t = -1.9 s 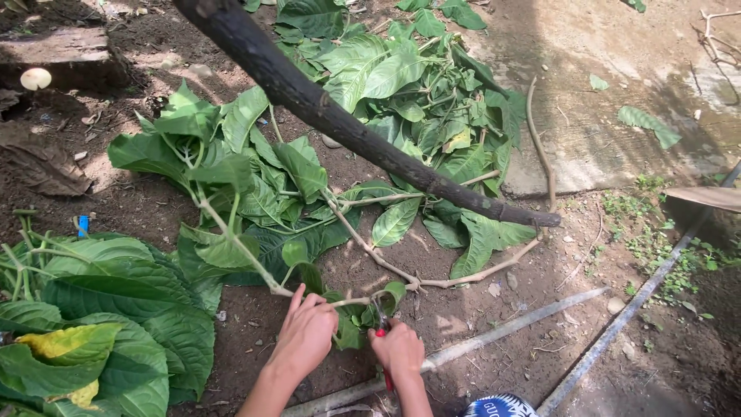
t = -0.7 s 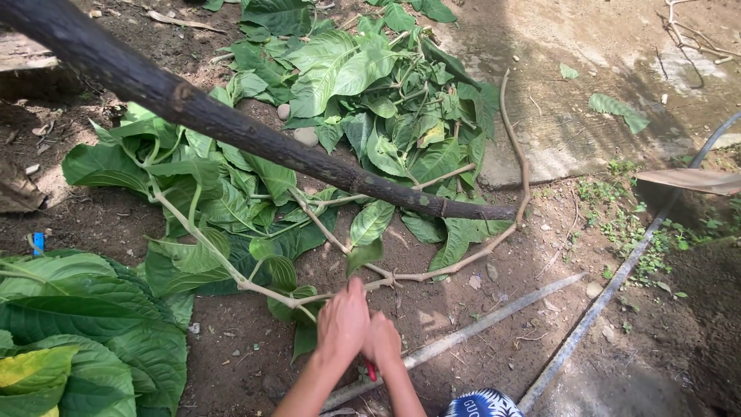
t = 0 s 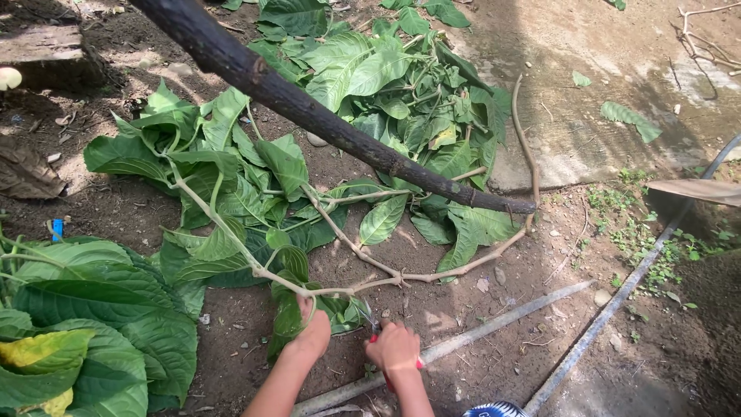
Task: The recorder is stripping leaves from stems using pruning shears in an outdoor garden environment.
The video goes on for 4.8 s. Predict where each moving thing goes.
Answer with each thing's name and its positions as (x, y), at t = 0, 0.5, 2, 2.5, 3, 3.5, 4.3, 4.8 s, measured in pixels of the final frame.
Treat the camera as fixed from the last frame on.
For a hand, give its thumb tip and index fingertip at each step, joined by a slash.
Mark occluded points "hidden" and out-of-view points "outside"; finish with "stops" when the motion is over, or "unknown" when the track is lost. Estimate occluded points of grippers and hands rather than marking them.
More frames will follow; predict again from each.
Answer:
red-handled pruning shears: (375, 334) (368, 301) (327, 340) (367, 320) (342, 343) (337, 335) (340, 324) (309, 330)
long forked leafy branch: (259, 271) (260, 214) (238, 290) stops
small bunch of green leaves: (336, 315) (342, 309) (319, 382) (341, 370) (313, 360) (303, 336) (309, 336) (290, 358)
left hand: (318, 333)/(312, 322) (341, 286)/(345, 280) (313, 307)/(318, 312) (334, 310)/(336, 315) (315, 311)/(309, 316) (285, 312)/(286, 312) (300, 312)/(296, 305) (278, 339)/(274, 347)
right hand: (367, 344)/(384, 335) (365, 314)/(372, 286) (347, 358)/(317, 336) (363, 328)/(360, 323) (339, 353)/(346, 361) (324, 339)/(333, 347) (345, 334)/(353, 312) (309, 336)/(319, 326)

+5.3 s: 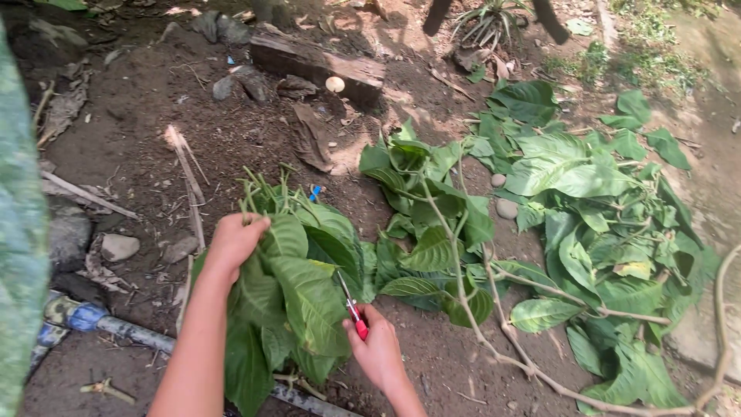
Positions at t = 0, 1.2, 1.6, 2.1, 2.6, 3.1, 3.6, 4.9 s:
red-handled pruning shears: (355, 315) (330, 274) (333, 278) (346, 279) (335, 274) (332, 253) (413, 296) (457, 338)
long forked leafy branch: (462, 299) (462, 299) (462, 299) (462, 299) (462, 299) (462, 299) (462, 299) (460, 261)
small bunch of green leaves: (295, 290) (276, 280) (276, 280) (276, 280) (276, 280) hidden hidden hidden
large broad green leaf: (245, 368) (249, 353) (214, 313) (279, 237) (277, 233) (272, 266) stops
left hand: (274, 225)/(273, 230) (229, 301)/(214, 296) (208, 295)/(192, 290) (320, 259)/(305, 261) (304, 265)/(290, 243) (283, 269)/(273, 241) (345, 262)/(334, 248) (399, 262)/(393, 266)
right hand: (346, 321)/(354, 313) (320, 280)/(332, 269) (322, 284)/(333, 273) (332, 284)/(341, 278) (323, 288)/(334, 279) (322, 259)/(335, 250) (400, 298)/(399, 293) (450, 347)/(451, 347)

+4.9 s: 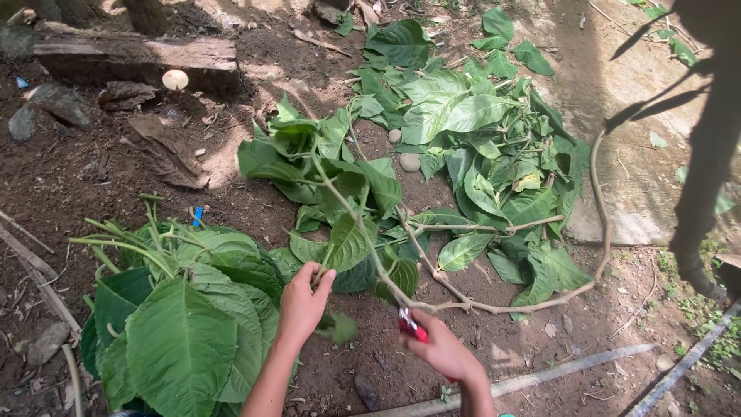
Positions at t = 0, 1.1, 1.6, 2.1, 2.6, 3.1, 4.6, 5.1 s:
red-handled pruning shears: (410, 324) (395, 319) (419, 306) (411, 318) (413, 318) (368, 331) (377, 292) (363, 334)
long forked leafy branch: (382, 273) (352, 257) (378, 270) (378, 270) (378, 270) (378, 270) (352, 276) (344, 310)
pair of veined green leaves: (345, 246) (336, 266) (364, 291) (362, 303) (363, 294) (325, 305) (194, 337) (194, 337)
left hand: (330, 271)/(326, 276) (370, 275)/(372, 273) (335, 287)/(348, 280) (350, 304)/(366, 292) (337, 290)/(352, 283) (297, 301)/(317, 296) (263, 284)/(260, 261) (316, 295)/(316, 282)
right hand: (405, 336)/(407, 335) (401, 322)/(409, 321) (403, 308)/(407, 308) (395, 321)/(397, 313) (398, 313)/(402, 312) (348, 321)/(364, 301) (355, 293)/(360, 279) (344, 344)/(355, 308)

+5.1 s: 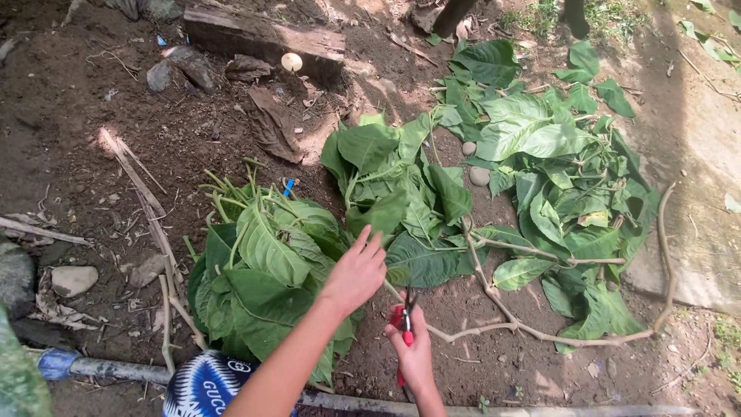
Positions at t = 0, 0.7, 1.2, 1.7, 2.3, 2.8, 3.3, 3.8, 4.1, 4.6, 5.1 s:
red-handled pruning shears: (405, 322) (394, 318) (395, 315) (396, 312) (440, 288) (458, 317) (411, 305) (403, 301) (409, 307) (410, 315) (406, 264)
long forked leafy branch: (396, 294) (404, 287) (403, 283) (441, 290) (432, 282) (440, 299) (428, 295) (420, 293) (453, 290) (453, 290) (440, 269)
long dark green leaf: hidden (338, 238) (339, 237) (415, 269) (409, 305) (404, 314) (391, 325) (385, 332) (371, 347) (299, 342) (299, 345)
left hand: (370, 275)/(370, 264) (384, 274)/(376, 276) (385, 266)/(380, 266) (378, 263)/(372, 262) (391, 264)/(403, 239) (395, 270)/(394, 269) (386, 271)/(384, 268) (382, 278)/(380, 277) (363, 272)/(370, 279) (280, 230)/(225, 215) (273, 219)/(242, 205)
right hand: (386, 328)/(401, 296) (388, 310)/(375, 319) (390, 300)/(378, 317) (387, 297)/(381, 318) (423, 294)/(427, 285) (439, 313)/(438, 308) (402, 309)/(418, 313) (398, 307)/(416, 318) (400, 308)/(417, 317) (396, 312)/(414, 308) (392, 263)/(412, 254)

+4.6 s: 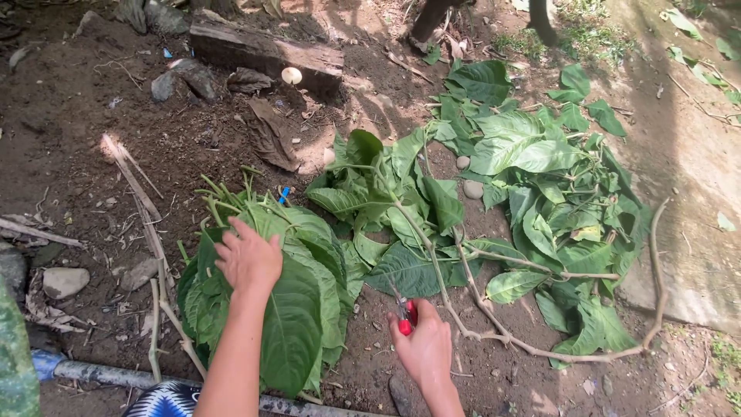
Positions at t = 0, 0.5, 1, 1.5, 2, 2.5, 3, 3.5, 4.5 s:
red-handled pruning shears: (405, 316) (401, 264) (414, 290) (454, 270) (394, 317) (374, 318) (378, 285) (360, 315) (383, 325)
long forked leafy branch: (443, 291) (434, 270) (406, 266) (427, 260) (417, 272) (409, 278) (419, 274) (421, 277) (429, 265)
left hand: (278, 232)/(224, 215) (272, 219)/(241, 206) (338, 227)/(341, 193) (369, 288)/(376, 283) (323, 261)/(323, 261) (317, 269)/(317, 267) (325, 259)/(325, 260) (321, 240)/(318, 227) (357, 305)/(352, 287)
right hand: (391, 313)/(410, 309) (387, 263)/(407, 254) (393, 289)/(400, 271) (437, 278)/(436, 260) (384, 329)/(395, 330) (369, 327)/(392, 333) (366, 289)/(393, 286) (351, 326)/(361, 308) (377, 342)/(364, 325)

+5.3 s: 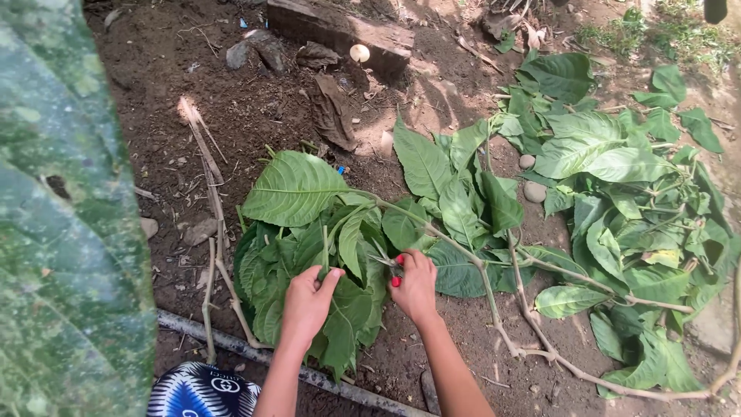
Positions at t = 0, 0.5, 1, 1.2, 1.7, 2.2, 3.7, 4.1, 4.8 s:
red-handled pruning shears: (395, 269) (409, 343) (410, 358) (436, 335) (391, 389) (388, 399) (396, 330) (402, 257) (554, 256)
long forked leafy branch: (479, 264) (479, 264) (479, 264) (479, 264) (479, 264) (479, 264) (479, 264) (476, 278) (515, 224)
green leafy sprig: (342, 319) (371, 316) (352, 346) (368, 328) (383, 333) (368, 362) (350, 349) (319, 349) (299, 300)
left hand: (336, 272)/(340, 274) (365, 272)/(375, 285) (344, 255)/(381, 294) (364, 292)/(372, 302) (362, 309)/(381, 309) (373, 314)/(395, 314) (344, 290)/(368, 289) (305, 297)/(321, 268) (288, 233)/(298, 225)
right hand: (395, 280)/(401, 260) (397, 360)/(398, 312) (401, 377)/(405, 335) (416, 343)/(430, 316) (391, 406)/(387, 369) (390, 416)/(378, 386) (387, 363)/(371, 321) (384, 265)/(383, 243) (591, 256)/(531, 220)

